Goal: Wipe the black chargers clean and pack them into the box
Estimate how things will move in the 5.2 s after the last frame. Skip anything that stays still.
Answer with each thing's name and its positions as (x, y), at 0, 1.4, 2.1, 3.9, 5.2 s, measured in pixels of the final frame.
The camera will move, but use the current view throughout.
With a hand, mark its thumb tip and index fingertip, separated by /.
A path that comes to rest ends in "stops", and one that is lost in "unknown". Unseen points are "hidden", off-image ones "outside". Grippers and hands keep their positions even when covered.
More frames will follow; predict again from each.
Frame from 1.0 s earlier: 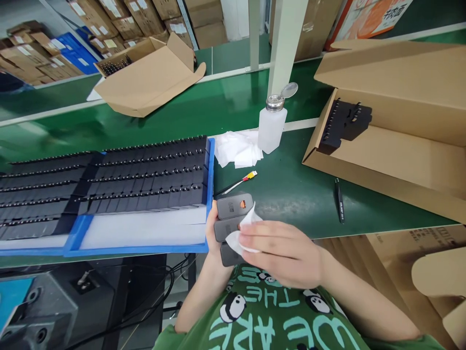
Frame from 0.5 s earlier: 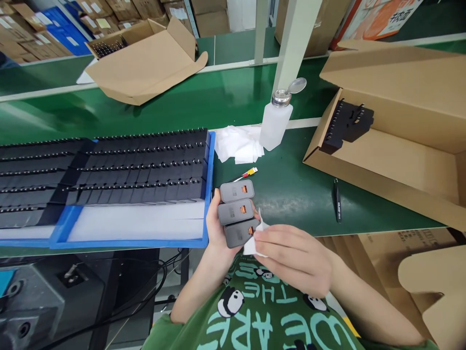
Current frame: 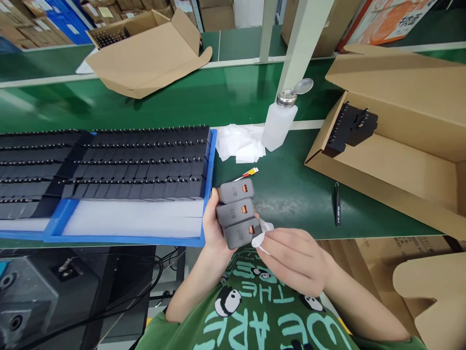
bunch of three black chargers: (237, 212) (232, 209) (239, 214) (230, 216) (308, 196)
white wiping cloth: (262, 234) (306, 193) stops
left hand: (215, 187)/(243, 197) (207, 188)/(235, 188) (215, 188)/(246, 195) (207, 190)/(224, 189) (308, 193)/(292, 175)
right hand: (267, 252)/(259, 257) (291, 226)/(290, 222) (246, 241)/(259, 178) (315, 220)/(335, 180) (315, 224)/(303, 182)

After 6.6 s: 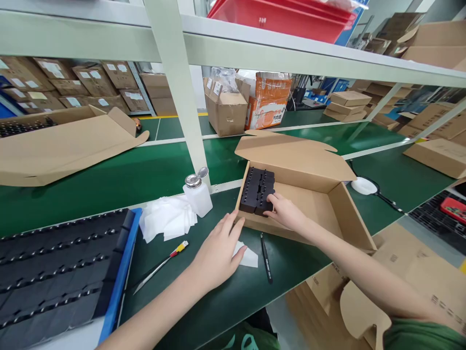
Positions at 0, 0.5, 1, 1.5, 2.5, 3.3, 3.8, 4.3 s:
white wiping cloth: (246, 256) (246, 256) (246, 256) (246, 256) (246, 256) (246, 308) (212, 317) (220, 281)
row of six black chargers: (47, 319) (47, 319) (47, 319) (29, 347) (195, 306) (199, 300) stops
left hand: (241, 247)/(243, 223) outside outside outside/(7, 337) (186, 343)/(178, 294) (194, 321)/(191, 278) (189, 306)/(199, 279) (199, 310)/(201, 283)

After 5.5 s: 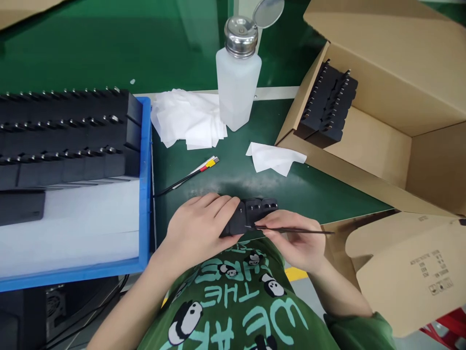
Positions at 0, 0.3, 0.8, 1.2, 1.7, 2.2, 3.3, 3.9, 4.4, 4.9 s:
black tweezers: (291, 229) (294, 226) (294, 227) (291, 227) (290, 228) (325, 230) (322, 230) (319, 229) (316, 229) (315, 229)
left hand: (238, 224)/(238, 203) (236, 223)/(237, 203) (237, 222)/(238, 203) (236, 222)/(237, 202) (238, 223)/(238, 202) (237, 228)/(242, 221) (237, 228)/(244, 223) stops
right hand: (266, 231)/(268, 228) (263, 225)/(265, 222) (263, 225)/(263, 222) (263, 224)/(264, 223) (263, 226)/(263, 223) (303, 227)/(310, 224) (299, 228)/(305, 225) (295, 227)/(300, 225) (292, 228)/(298, 224) (292, 227)/(296, 225)

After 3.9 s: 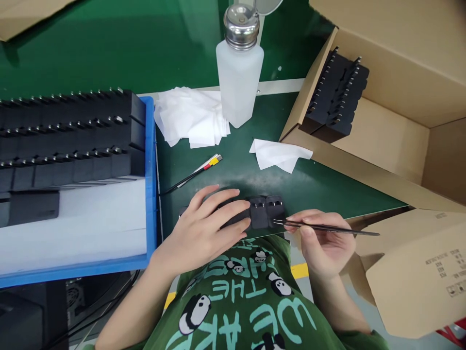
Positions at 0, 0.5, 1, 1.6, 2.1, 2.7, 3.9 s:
black tweezers: (326, 227) (324, 227) (322, 227) (300, 230) stops
right hand: (301, 225)/(306, 223) (298, 226)/(304, 223) (297, 225)/(302, 223) (267, 227)/(267, 223) stops

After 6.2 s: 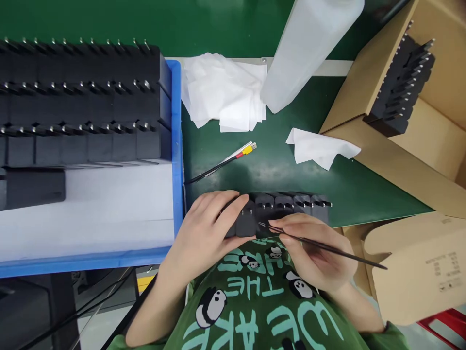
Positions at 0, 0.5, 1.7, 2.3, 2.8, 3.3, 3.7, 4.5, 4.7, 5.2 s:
white wiping cloth: (321, 148) (321, 148) (321, 148) (321, 148) (321, 148) (321, 148) (320, 150) (348, 132) (357, 64) (355, 40)
black tweezers: (323, 246) (398, 281) (298, 254) (298, 254) (301, 251) outside (348, 194) stops
plastic pump bottle with metal cap: (307, 47) (307, 47) (307, 47) (307, 47) (307, 47) (307, 47) (307, 47) (302, 53) (294, 59) (309, 77)
left hand: (250, 230)/(246, 199) (249, 231)/(246, 201) (243, 227)/(245, 202) (242, 227)/(244, 202) (246, 229)/(246, 201) (228, 244)/(240, 248) (230, 251)/(232, 262) (334, 84)/(334, 29) (330, 23)/outside (349, 71)/(364, 13)
right hand: (282, 239)/(284, 232) (319, 253)/(330, 252) (264, 246)/(263, 254) (263, 246)/(261, 252) (265, 245)/(262, 250) (426, 219)/outside (366, 178)/(349, 163) (434, 76)/(409, 109) outside outside

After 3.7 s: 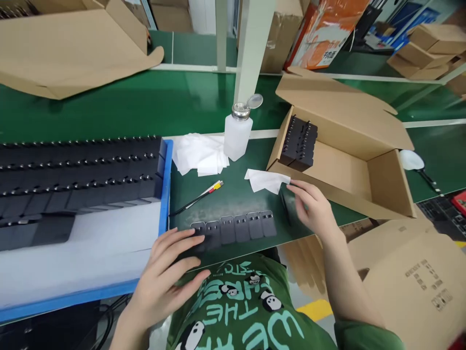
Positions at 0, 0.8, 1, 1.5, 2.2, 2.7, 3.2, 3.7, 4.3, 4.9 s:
white wiping cloth: (267, 181) (267, 170) (267, 136) (259, 129) (263, 128) (266, 125) (264, 126) (264, 125) (289, 160) (268, 215)
plastic pump bottle with metal cap: (237, 133) (234, 136) (237, 135) (246, 143) (251, 126) (252, 126) (252, 128) (253, 127) (245, 138) (238, 142)
left hand: (201, 262)/(200, 267) (242, 151)/(236, 133) (240, 127)/(240, 113) (257, 142)/(255, 122) (274, 129)/(276, 113) (272, 129)/(276, 113) (271, 130)/(274, 115) (269, 129)/(273, 114) (252, 148)/(245, 105) (210, 260)/(206, 191)
right hand: (295, 196)/(283, 187) (275, 147)/(276, 158) (276, 112)/(275, 117) (267, 112)/(265, 111) (279, 105)/(271, 105) (282, 104)/(272, 103) (280, 106)/(270, 106) (281, 105)/(271, 105) (298, 160)/(298, 149) (262, 240)/(265, 222)

